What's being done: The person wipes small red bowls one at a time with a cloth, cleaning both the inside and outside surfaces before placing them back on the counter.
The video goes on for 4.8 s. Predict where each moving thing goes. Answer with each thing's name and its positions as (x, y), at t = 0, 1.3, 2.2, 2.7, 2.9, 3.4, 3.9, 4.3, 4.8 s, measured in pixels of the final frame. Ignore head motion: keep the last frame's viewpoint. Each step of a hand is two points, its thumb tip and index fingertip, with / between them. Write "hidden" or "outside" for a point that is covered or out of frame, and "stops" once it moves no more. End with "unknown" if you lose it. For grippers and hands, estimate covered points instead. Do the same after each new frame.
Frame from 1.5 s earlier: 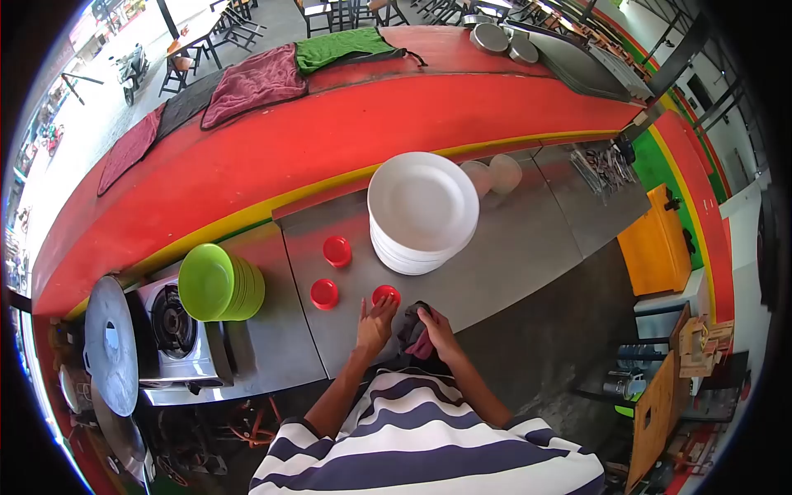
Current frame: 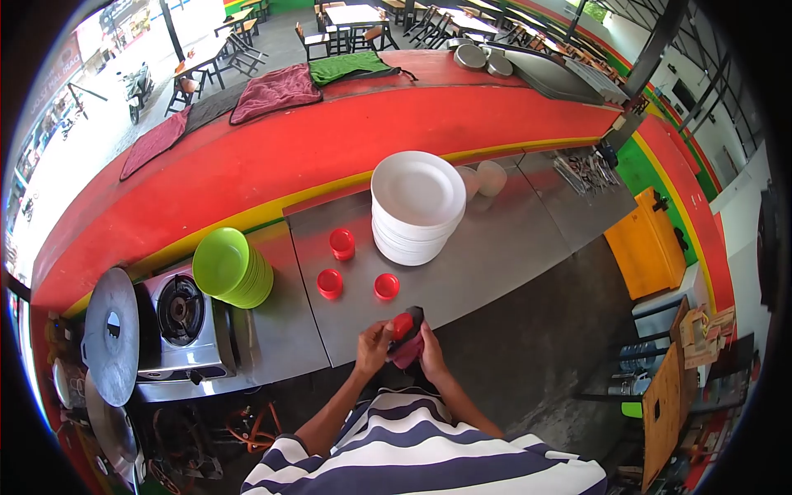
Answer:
pink and dark grey cloth: (407, 344) (511, 426) (486, 397) (497, 399) (502, 397) (504, 396) (499, 396) (500, 399) (487, 386)
small red bowl: (401, 325) (494, 414) (484, 404) (496, 407) (501, 403) (500, 400) (496, 402) (495, 411) (483, 402)
left hand: (389, 325)/(395, 325) (492, 418)/(495, 414) (493, 406)/(486, 406) (504, 407)/(498, 413) (512, 407)/(508, 403) (512, 405)/(507, 406) (506, 405)/(505, 407) (509, 404)/(502, 410) (489, 391)/(485, 402)
right hand: (425, 325)/(411, 323) (507, 392)/(501, 405) (501, 386)/(494, 398) (513, 387)/(505, 400) (517, 381)/(508, 396) (518, 383)/(511, 397) (513, 381)/(506, 394) (514, 386)/(508, 395) (497, 380)/(493, 385)

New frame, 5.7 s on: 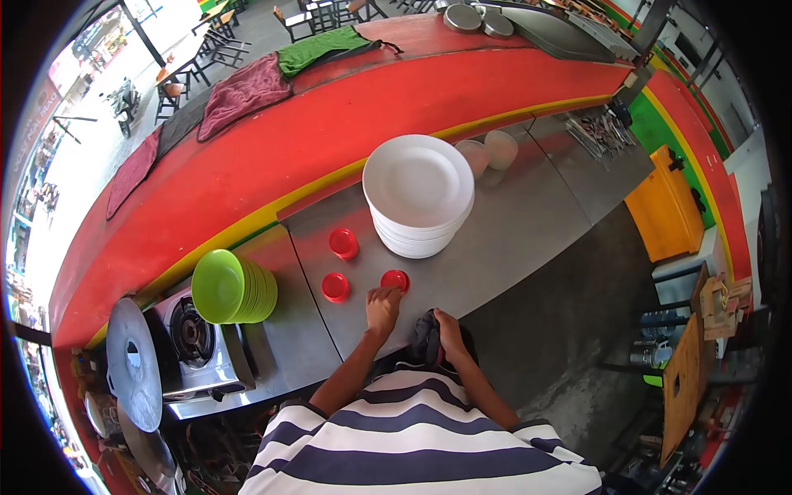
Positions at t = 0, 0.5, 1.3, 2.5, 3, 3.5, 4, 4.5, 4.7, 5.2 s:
pink and dark grey cloth: (426, 338) (412, 324) (392, 335) (395, 373) (357, 337) (409, 368) (407, 365) (396, 363) (397, 360) (409, 332)
small red bowl: (335, 286) (335, 286) (333, 289) (376, 351) (364, 333) (392, 364) (395, 355) (387, 349) (389, 334) (386, 333)
left hand: (401, 294)/(399, 294) (352, 286)/(344, 276) (343, 304)/(343, 297) (376, 368)/(374, 359) (354, 352)/(360, 344) (374, 366)/(385, 364) (386, 355)/(394, 356) (376, 343)/(385, 355) (372, 339)/(386, 349) (367, 343)/(384, 341)
right hand: (437, 310)/(430, 319) (408, 298)/(406, 309) (384, 309)/(380, 319) (388, 337)/(384, 348) (351, 307)/(369, 322) (391, 334)/(405, 350) (395, 328)/(408, 344) (387, 320)/(398, 340) (397, 305)/(398, 330) (424, 300)/(414, 313)

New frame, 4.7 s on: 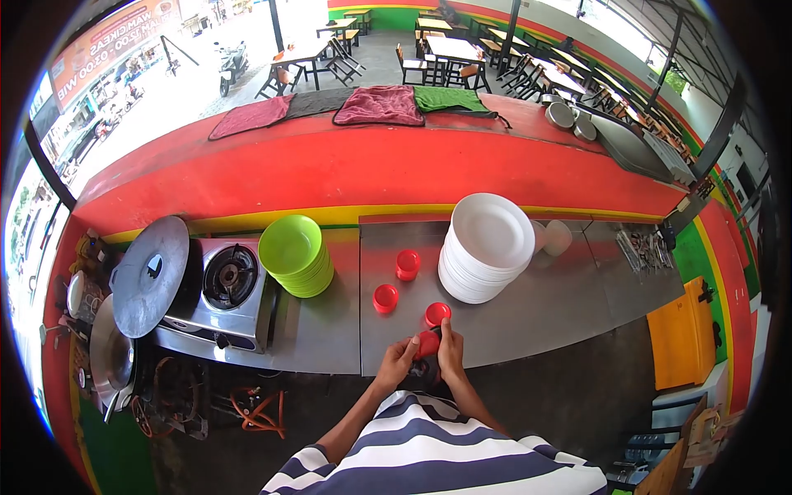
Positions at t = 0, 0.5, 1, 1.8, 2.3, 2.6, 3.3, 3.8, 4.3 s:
pink and dark grey cloth: (426, 368) (446, 347) (416, 349) (422, 378) (423, 370) (424, 368) (462, 353) (460, 345) (453, 359)
small red bowl: (427, 344) (425, 342) hidden hidden (410, 346) (411, 332) (441, 311) stops
left hand: (417, 338)/(422, 353) (412, 339)/(425, 344) (419, 359)/(421, 366) (419, 370)/(421, 369) (392, 341)/(407, 340) (397, 327)/(408, 326) (444, 322)/(444, 320) (407, 303)/(402, 290) (387, 307)/(390, 295)
right hand: (446, 319)/(437, 343) (470, 323)/(456, 332) (429, 334)/(425, 345) (428, 345)/(427, 358) (433, 336)/(421, 343) (434, 338)/(425, 341) (478, 331)/(470, 333) (472, 322)/(465, 324) (466, 335)/(459, 336)

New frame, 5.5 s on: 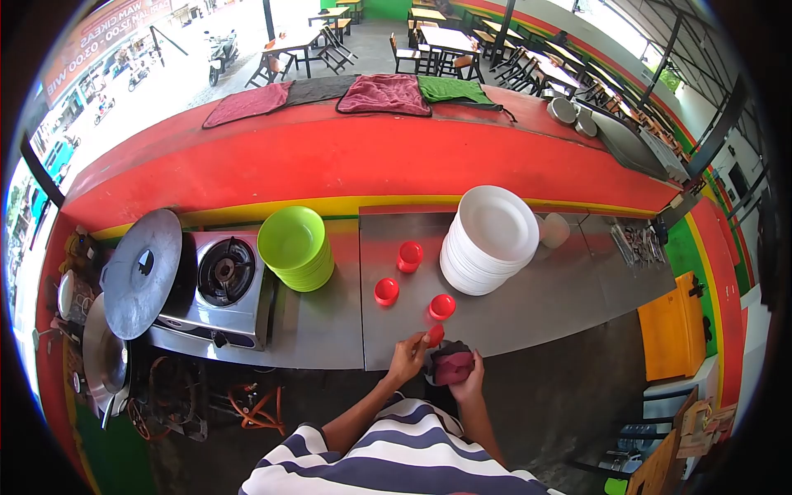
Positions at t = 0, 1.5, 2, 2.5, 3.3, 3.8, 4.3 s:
pink and dark grey cloth: (450, 364) (454, 341) (448, 371) (433, 366) (434, 374) (467, 363) (502, 338)
small red bowl: (434, 335) hidden (442, 348) (435, 337) (425, 322) (444, 304) (444, 305)
left hand: (427, 336)/(428, 335) (441, 349)/(446, 351) (423, 341)/(440, 343) (436, 350)/(436, 351) (420, 319)/(426, 321) (449, 316)/(449, 307) (409, 292)/(402, 280)
right hand: (478, 350)/(460, 345) (449, 352)/(451, 337) (462, 326)/(452, 335) (448, 344)/(441, 344) (444, 345)/(435, 356) (479, 335)/(471, 341) (514, 311)/(505, 322)

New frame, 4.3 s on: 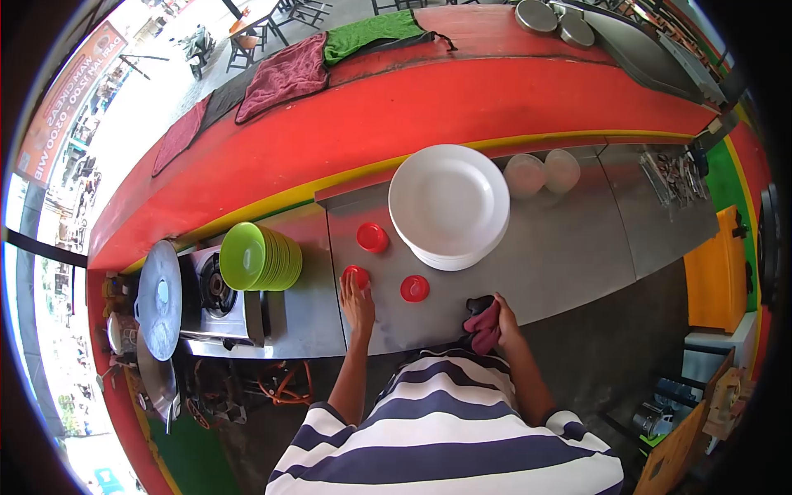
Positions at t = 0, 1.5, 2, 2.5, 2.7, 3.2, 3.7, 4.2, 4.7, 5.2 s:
pink and dark grey cloth: (483, 324) (393, 357) (379, 382) (341, 374) (348, 371) (366, 367) (368, 369) (369, 379) (374, 380) (357, 392)
small red bowl: (355, 276) hidden hidden hidden hidden hidden hidden hidden (363, 364) (361, 361)
left hand: (366, 284)/(357, 272) (391, 315)/(416, 314) (369, 334)/(407, 338) (328, 342)/(358, 347) (342, 345)/(372, 352) (348, 336)/(381, 349) (356, 334)/(383, 347) (364, 344)/(387, 351) (332, 344)/(359, 348) (325, 356)/(349, 362)
right hand: (498, 292)/(489, 303) (403, 347)/(402, 325) (380, 359)/(392, 354) (340, 374)/(338, 357) (354, 372)/(350, 355) (364, 373)/(364, 348) (364, 371)/(366, 348) (371, 380)/(366, 357) (373, 376)/(385, 361) (354, 379)/(359, 371)

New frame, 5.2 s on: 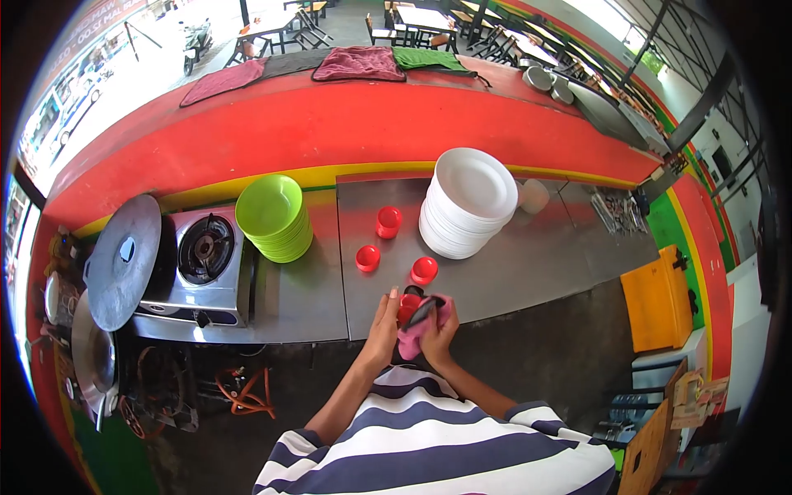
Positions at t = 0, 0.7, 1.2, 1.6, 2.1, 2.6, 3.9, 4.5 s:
pink and dark grey cloth: (423, 324) (475, 340) (519, 334) (530, 348) (520, 335) (483, 308) (456, 341) (457, 339)
small red bowl: (408, 308) (453, 331) (495, 329) (510, 337) (506, 332) (471, 317) (427, 267) (427, 267)
left hand: (388, 289)/(406, 301) (456, 307)/(458, 325) (493, 330)/(499, 323) (524, 338)/(522, 333) (523, 333)/(521, 328) (476, 306)/(478, 305) (384, 270)/(377, 251) (368, 258)/(369, 262)
right hand: (424, 306)/(425, 301) (473, 323)/(469, 313) (520, 322)/(514, 308) (526, 334)/(519, 323) (519, 332)/(512, 317) (489, 296)/(480, 292) (469, 326)/(467, 322) (476, 323)/(472, 317)

